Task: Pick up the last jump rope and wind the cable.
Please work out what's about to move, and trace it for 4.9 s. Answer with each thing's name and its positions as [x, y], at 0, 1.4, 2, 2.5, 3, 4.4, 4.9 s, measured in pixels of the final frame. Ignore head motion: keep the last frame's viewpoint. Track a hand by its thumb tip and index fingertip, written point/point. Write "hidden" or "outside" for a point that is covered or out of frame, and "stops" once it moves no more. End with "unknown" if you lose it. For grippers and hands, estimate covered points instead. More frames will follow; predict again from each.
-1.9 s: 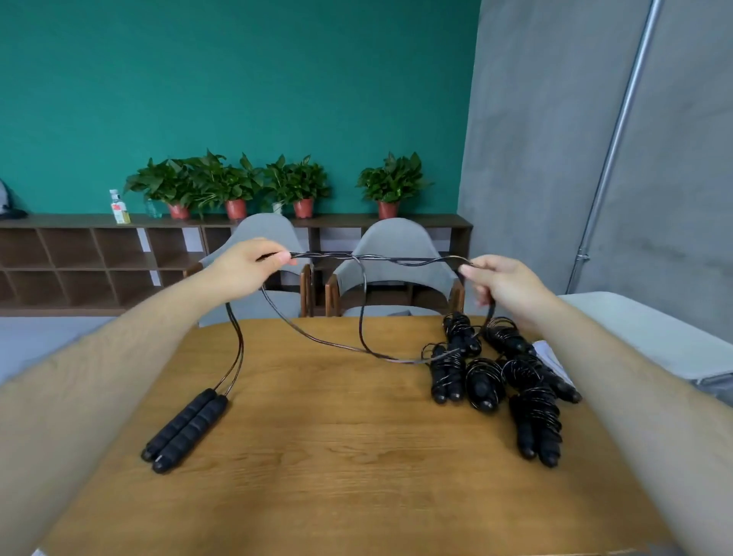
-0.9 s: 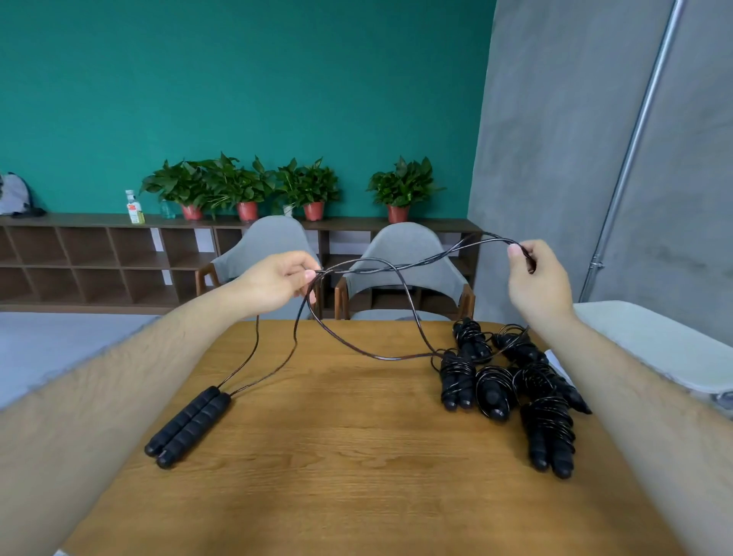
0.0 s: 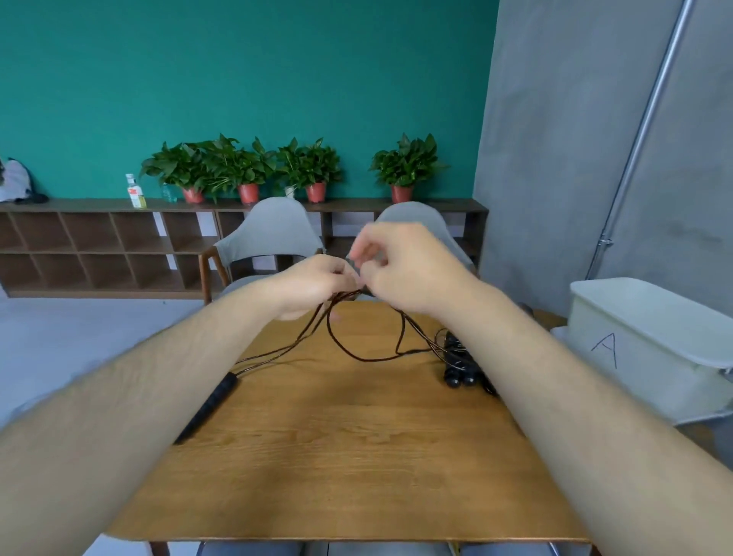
black jump rope with foam handles: [208, 407] [221, 491] [274, 457] [360, 392] [406, 356] [370, 423] [220, 367]
left hand: [358, 283]/[361, 287] [288, 328]/[288, 320] [342, 290]/[344, 317] [340, 206]/[352, 236] [310, 204]/[318, 228] [361, 246]/[345, 257] [200, 216]/[214, 210]
right hand: [371, 263]/[351, 264] [401, 252]/[399, 277] [421, 239]/[435, 231] [338, 325]/[348, 323] [389, 259]/[375, 278] [353, 261]/[355, 272] [402, 297]/[435, 318]

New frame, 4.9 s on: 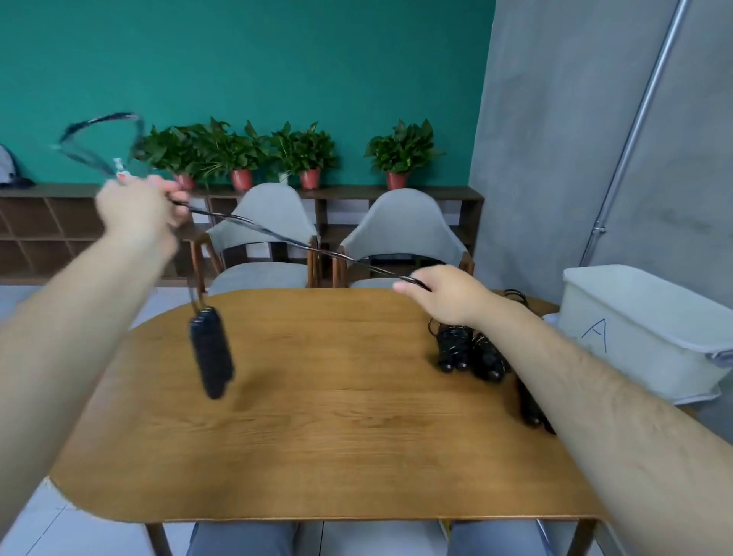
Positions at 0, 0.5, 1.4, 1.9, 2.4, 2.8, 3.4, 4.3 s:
black jump rope with foam handles: [212, 352] [136, 385] [349, 370] [376, 359] [380, 344] [336, 295] [327, 264] [324, 209]
left hand: [190, 198]/[204, 193] [136, 239]/[142, 228] [382, 227]/[359, 238] [380, 321]/[338, 297] [406, 357]/[393, 336] [344, 323]/[333, 307] [324, 281]/[321, 250] [331, 242]/[328, 199]
right hand: [396, 282]/[429, 302] [546, 340]/[559, 311] [331, 282]/[332, 307] [373, 218]/[359, 245] [391, 216]/[377, 239] [415, 240]/[408, 278] [339, 267]/[343, 237] [376, 249]/[358, 250]

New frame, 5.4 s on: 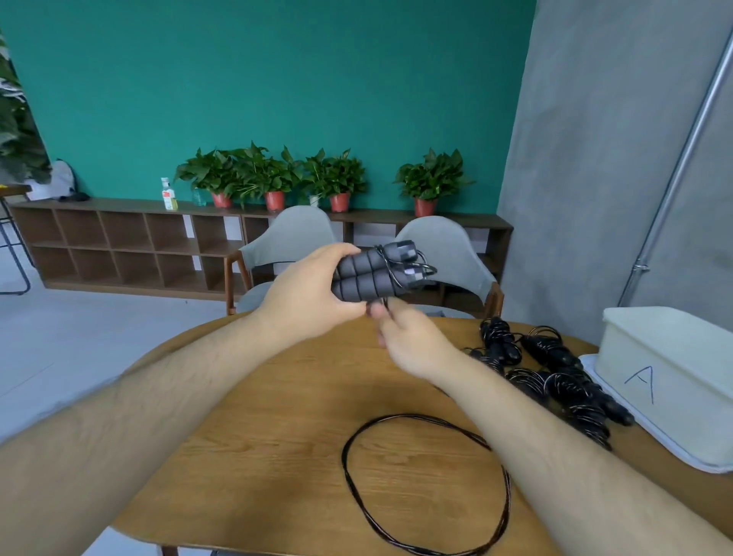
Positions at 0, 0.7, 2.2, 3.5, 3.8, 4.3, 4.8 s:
black jump rope with foam handles: [370, 274] [364, 353] [342, 279] [342, 326] [367, 327] [319, 269] [363, 342]
left hand: [364, 297]/[363, 257] [346, 365]/[359, 338] [330, 294]/[327, 257] [320, 325]/[331, 297] [330, 328]/[349, 302] [300, 282]/[291, 258] [329, 340]/[349, 311]
right hand: [377, 307]/[372, 328] [360, 322]/[383, 324] [343, 303]/[353, 318] [366, 301]/[373, 310] [387, 308]/[386, 317] [366, 330]/[380, 348] [376, 282]/[401, 291]

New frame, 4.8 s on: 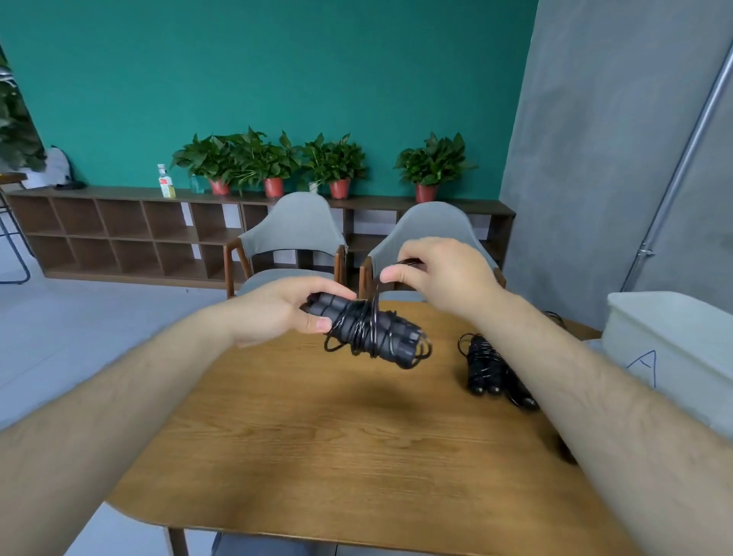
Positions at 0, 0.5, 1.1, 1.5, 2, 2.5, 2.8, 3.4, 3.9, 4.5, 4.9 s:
black jump rope with foam handles: [365, 328] [372, 242] [364, 325] [358, 238] [351, 261] [364, 271] [362, 278] [361, 252] [356, 251] [362, 259] [356, 259]
left hand: [331, 326]/[351, 297] [352, 252]/[343, 226] [338, 327]/[356, 296] [333, 259]/[329, 233] [334, 281]/[317, 248] [372, 301]/[371, 286] [371, 299]/[383, 289] [390, 296]/[379, 255] [383, 294]/[366, 249] [385, 306]/[365, 255] [346, 242]/[356, 254]
right hand: [379, 266]/[404, 275] [372, 298]/[374, 309] [362, 270]/[372, 273] [365, 294]/[375, 303] [350, 281]/[345, 286] [373, 271]/[382, 259] [378, 262]/[362, 259] [382, 273]/[372, 229] [382, 274]/[387, 286] [389, 272]/[400, 285] [379, 281]/[385, 276]

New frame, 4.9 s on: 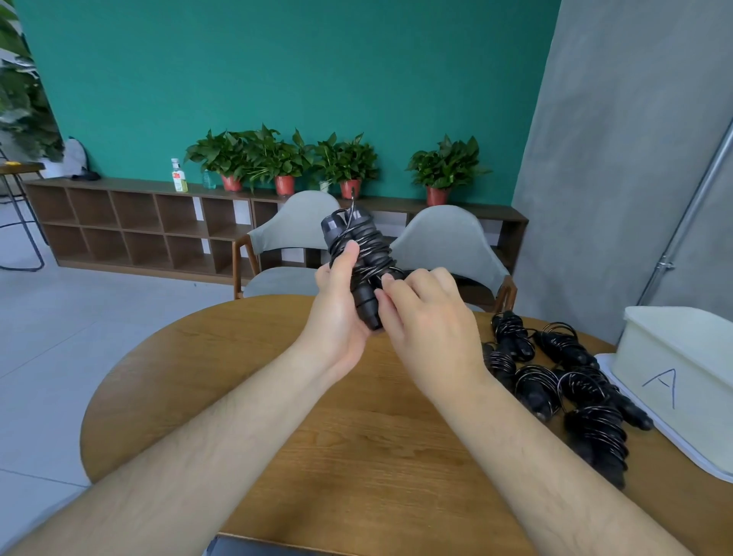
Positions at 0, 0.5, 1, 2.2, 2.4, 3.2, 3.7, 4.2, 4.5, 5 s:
black jump rope with foam handles: [365, 261] [366, 265] [371, 273] [372, 259] [379, 264] [382, 303] [370, 297] [384, 295] stops
left hand: [356, 243]/[365, 256] [369, 266]/[370, 267] [374, 285]/[378, 282] [382, 285]/[370, 259] [386, 293]/[365, 256] [401, 347]/[373, 297] [390, 325]/[386, 299] [391, 339]/[384, 290] [381, 284]/[387, 284] [387, 295]/[387, 292]
right hand: [388, 285]/[395, 280] [394, 284]/[406, 284] [395, 303]/[404, 314] [393, 273]/[395, 275] [400, 281]/[393, 287] [398, 306]/[402, 317] [398, 319]/[399, 317] [408, 320]/[413, 326] [405, 318]/[411, 316] [401, 326]/[412, 332]

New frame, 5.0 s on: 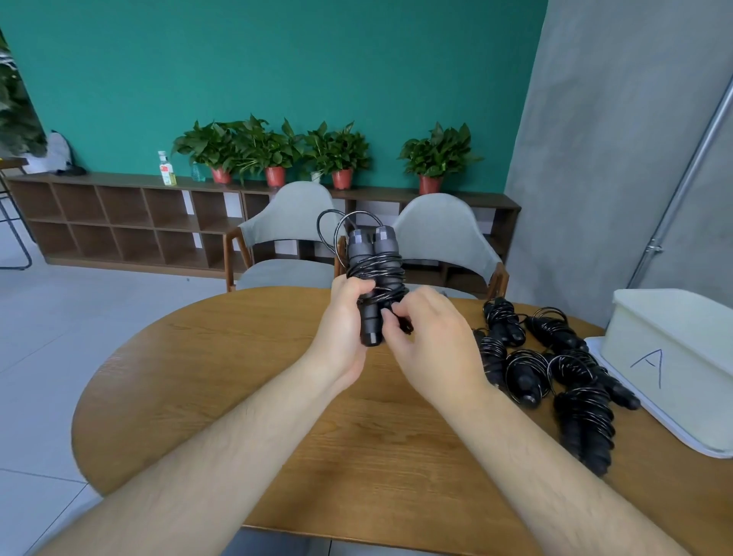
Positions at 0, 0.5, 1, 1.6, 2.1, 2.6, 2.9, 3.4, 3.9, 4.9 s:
black jump rope with foam handles: [377, 280] [383, 279] [375, 285] [383, 289] [381, 300] [388, 317] [390, 320] [439, 348] [483, 413] [478, 411]
left hand: [374, 282]/[376, 280] [387, 298]/[388, 279] [387, 299]/[380, 284] [392, 307]/[376, 284] [388, 320]/[376, 292] [397, 336]/[387, 311] [394, 335]/[389, 314] [431, 330]/[434, 333] [472, 400]/[465, 398] [463, 396]/[454, 383]
right hand: [389, 313]/[401, 318] [409, 300]/[413, 314] [393, 314]/[395, 321] [403, 301]/[401, 313] [393, 308]/[404, 317] [418, 297]/[430, 305] [425, 299]/[432, 307] [436, 323]/[460, 297] [481, 392]/[503, 384] [489, 397]/[502, 381]

